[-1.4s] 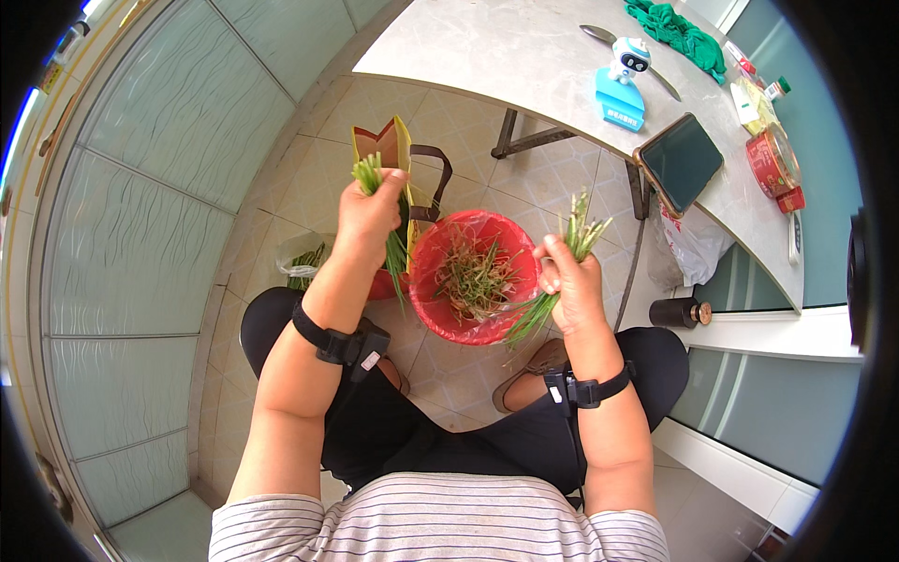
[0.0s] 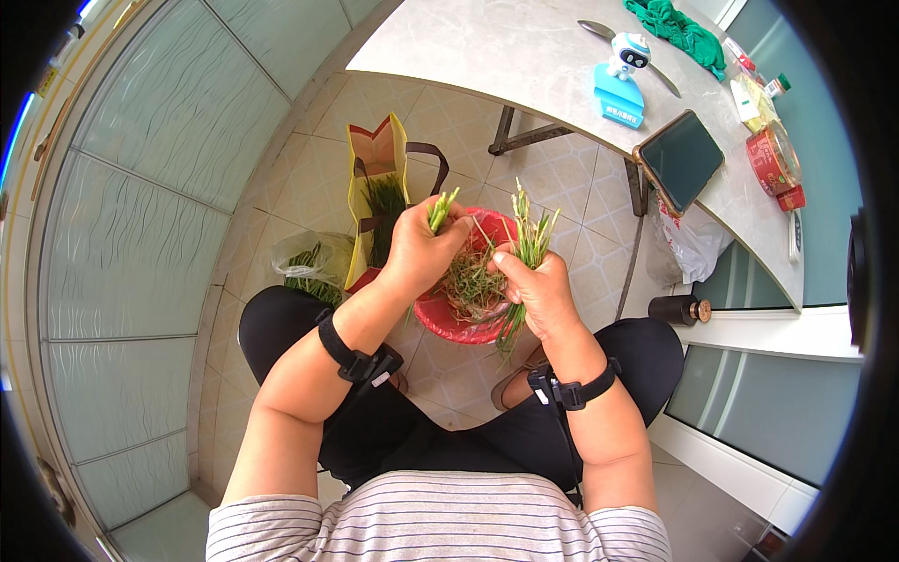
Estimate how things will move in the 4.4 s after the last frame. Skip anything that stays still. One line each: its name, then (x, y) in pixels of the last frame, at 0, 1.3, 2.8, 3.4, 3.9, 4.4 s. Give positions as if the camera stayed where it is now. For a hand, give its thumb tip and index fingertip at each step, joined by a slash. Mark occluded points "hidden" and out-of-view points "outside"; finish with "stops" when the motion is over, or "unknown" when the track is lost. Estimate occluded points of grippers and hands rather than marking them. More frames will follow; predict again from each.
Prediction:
left hand: (469, 223)/(465, 225) (479, 235)/(477, 239) (483, 245)/(481, 248) (456, 216)/(455, 222) (458, 231)/(457, 232) (468, 217)/(468, 221)

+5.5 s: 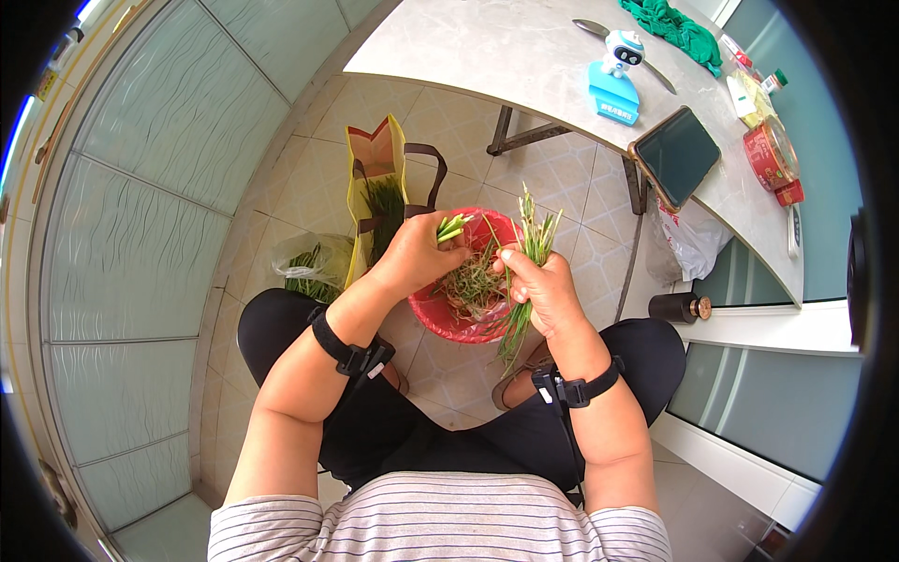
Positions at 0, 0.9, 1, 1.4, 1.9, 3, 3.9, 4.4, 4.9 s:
bunch of trimmed green chives: (431, 243) (399, 226) (391, 220) (375, 214) (379, 212) (417, 230) (419, 234) (431, 244) (369, 216)
bunch of untrimmed green chives: (528, 274) (513, 284) (513, 284) (513, 285) (525, 277) (523, 275) (520, 275) (519, 274) (528, 277)
left hand: (467, 252)/(456, 247) (417, 183)/(428, 191) (407, 177)/(418, 185) (380, 165)/(394, 168) (384, 164)/(398, 168) (437, 195)/(447, 206) (436, 195)/(445, 205) (466, 220)/(467, 223) (387, 173)/(388, 178)
right hand: (507, 252)/(503, 253) (486, 271)/(483, 274) (486, 272)/(483, 274) (488, 275)/(485, 276) (508, 256)/(506, 254) (497, 259)/(495, 257) (497, 255)/(497, 258) (507, 245)/(495, 250) (523, 241)/(511, 252)

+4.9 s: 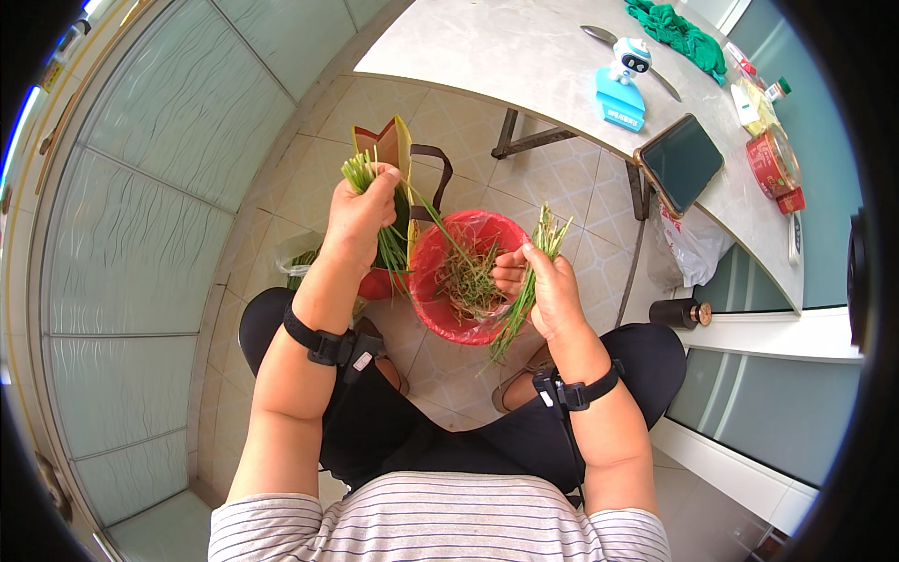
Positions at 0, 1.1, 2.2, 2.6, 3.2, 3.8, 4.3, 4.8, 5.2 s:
bunch of trimmed green chives: (377, 215) (450, 253) (447, 254) (450, 256) (429, 239) (447, 253) (452, 254) (446, 248) (412, 226)
left hand: (395, 173)/(396, 179) (493, 263)/(486, 259) (486, 251)/(485, 252) (484, 254)/(483, 260) (463, 227)/(463, 233) (485, 249)/(486, 252) (485, 253)/(482, 259) (475, 244)/(470, 244) (442, 214)/(442, 219)
right hand: (528, 244)/(516, 255) (502, 257)/(501, 259) (498, 261)/(498, 261) (494, 263)/(494, 265) (496, 265)/(495, 266) (500, 259)/(496, 263) (498, 259)/(498, 267) stops

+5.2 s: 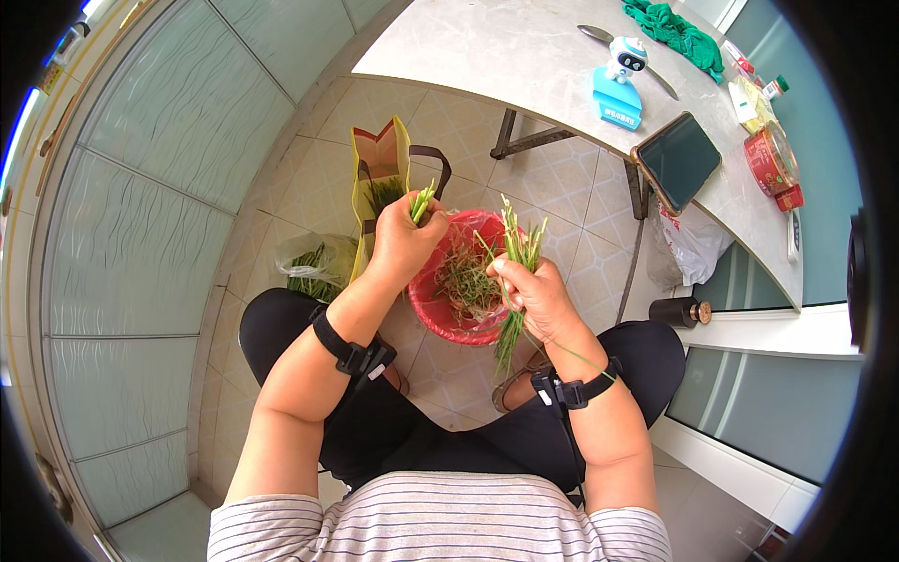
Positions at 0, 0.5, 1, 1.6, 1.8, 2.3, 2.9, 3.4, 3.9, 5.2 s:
bunch of trimmed green chives: (412, 226) (435, 243) (444, 249) (429, 236) (423, 233) (432, 240) (428, 236) (427, 237) (451, 259) (407, 229)
left hand: (441, 215)/(441, 219) (469, 242)/(469, 243) (486, 245)/(484, 251) (464, 220)/(462, 227) (456, 214)/(452, 222) (471, 233)/(467, 236) (466, 225)/(462, 230) (460, 229)/(456, 229) (483, 236)/(489, 247) (396, 171)/(407, 179)
right hand: (500, 262)/(493, 271) (495, 263)/(496, 263) (494, 265)/(494, 264) (493, 267)/(493, 266) (492, 269)/(493, 268) (494, 267)/(496, 267) (492, 266)/(496, 267) (495, 264)/(497, 265) (490, 265)/(491, 265) (481, 282)/(478, 283)

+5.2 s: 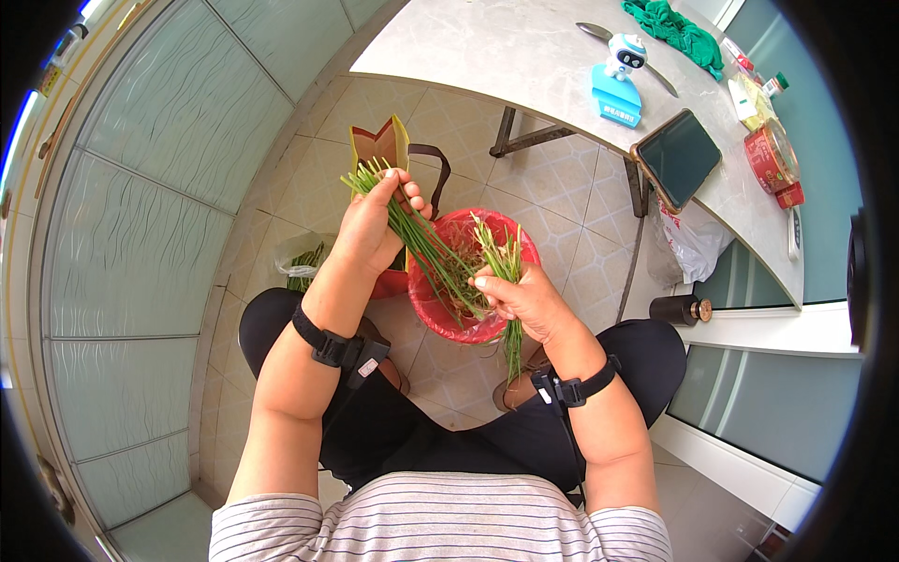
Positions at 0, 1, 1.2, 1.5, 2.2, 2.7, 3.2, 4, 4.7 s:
bunch of trimmed green chives: (406, 228) (413, 230) (413, 230) (410, 230) (444, 250) (432, 244) (370, 210) (415, 226) (437, 241)
bunch of untrimmed green chives: (508, 288) (524, 280) (529, 280) (524, 278) (510, 284) (519, 281) (528, 284) (522, 280) (512, 282)
left hand: (394, 170)/(406, 177) (406, 174)/(416, 182) (403, 172)/(414, 181) (406, 175)/(416, 183) (479, 225)/(480, 228) (462, 218)/(464, 219) (384, 168)/(385, 172) (446, 204)/(446, 211) (473, 223)/(466, 233)
right hand: (480, 280)/(477, 281) (508, 257)/(507, 258) (514, 252)/(512, 255) (501, 256)/(502, 256) (487, 268)/(479, 270) (509, 243)/(497, 249) (525, 246)/(513, 253) (499, 253)/(499, 249) (483, 265)/(483, 260)

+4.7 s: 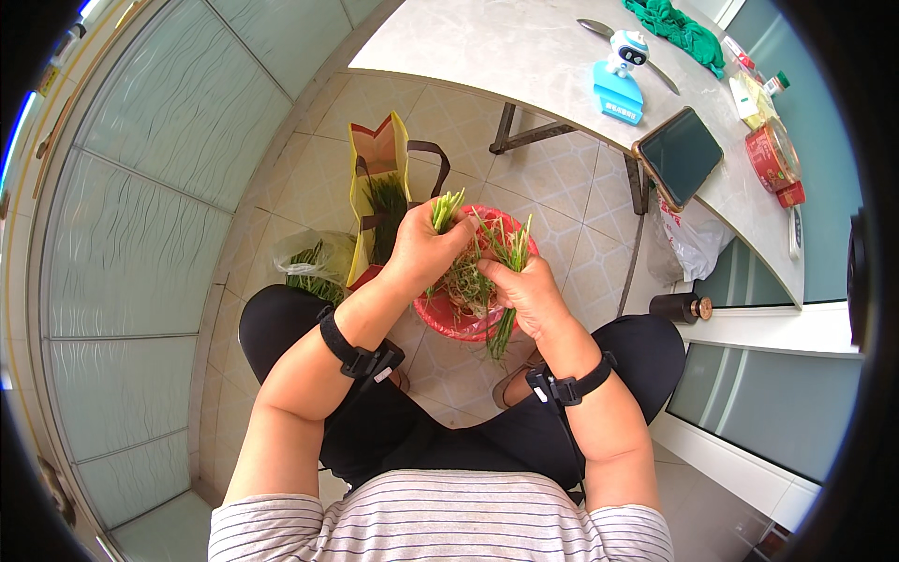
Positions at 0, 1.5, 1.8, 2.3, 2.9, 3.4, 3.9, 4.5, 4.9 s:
bunch of trimmed green chives: (437, 239) (441, 248) (427, 240) (430, 244) (403, 221) (438, 247) (442, 250) (425, 234) (424, 236)
left hand: (474, 221)/(466, 231) (477, 239)/(475, 244) (461, 221)/(459, 226) (463, 218)/(461, 222) (432, 198)/(432, 204) (472, 227)/(470, 229) (484, 235)/(483, 233) (456, 216)/(456, 220) (453, 218)/(453, 221)
right hand: (483, 263)/(483, 257) (494, 252)/(493, 250) (481, 269)/(482, 267) (477, 272)/(478, 270) (503, 247)/(506, 247) (499, 246)/(498, 245) (498, 251)/(500, 253) (495, 255)/(496, 257) (496, 258)/(501, 257)

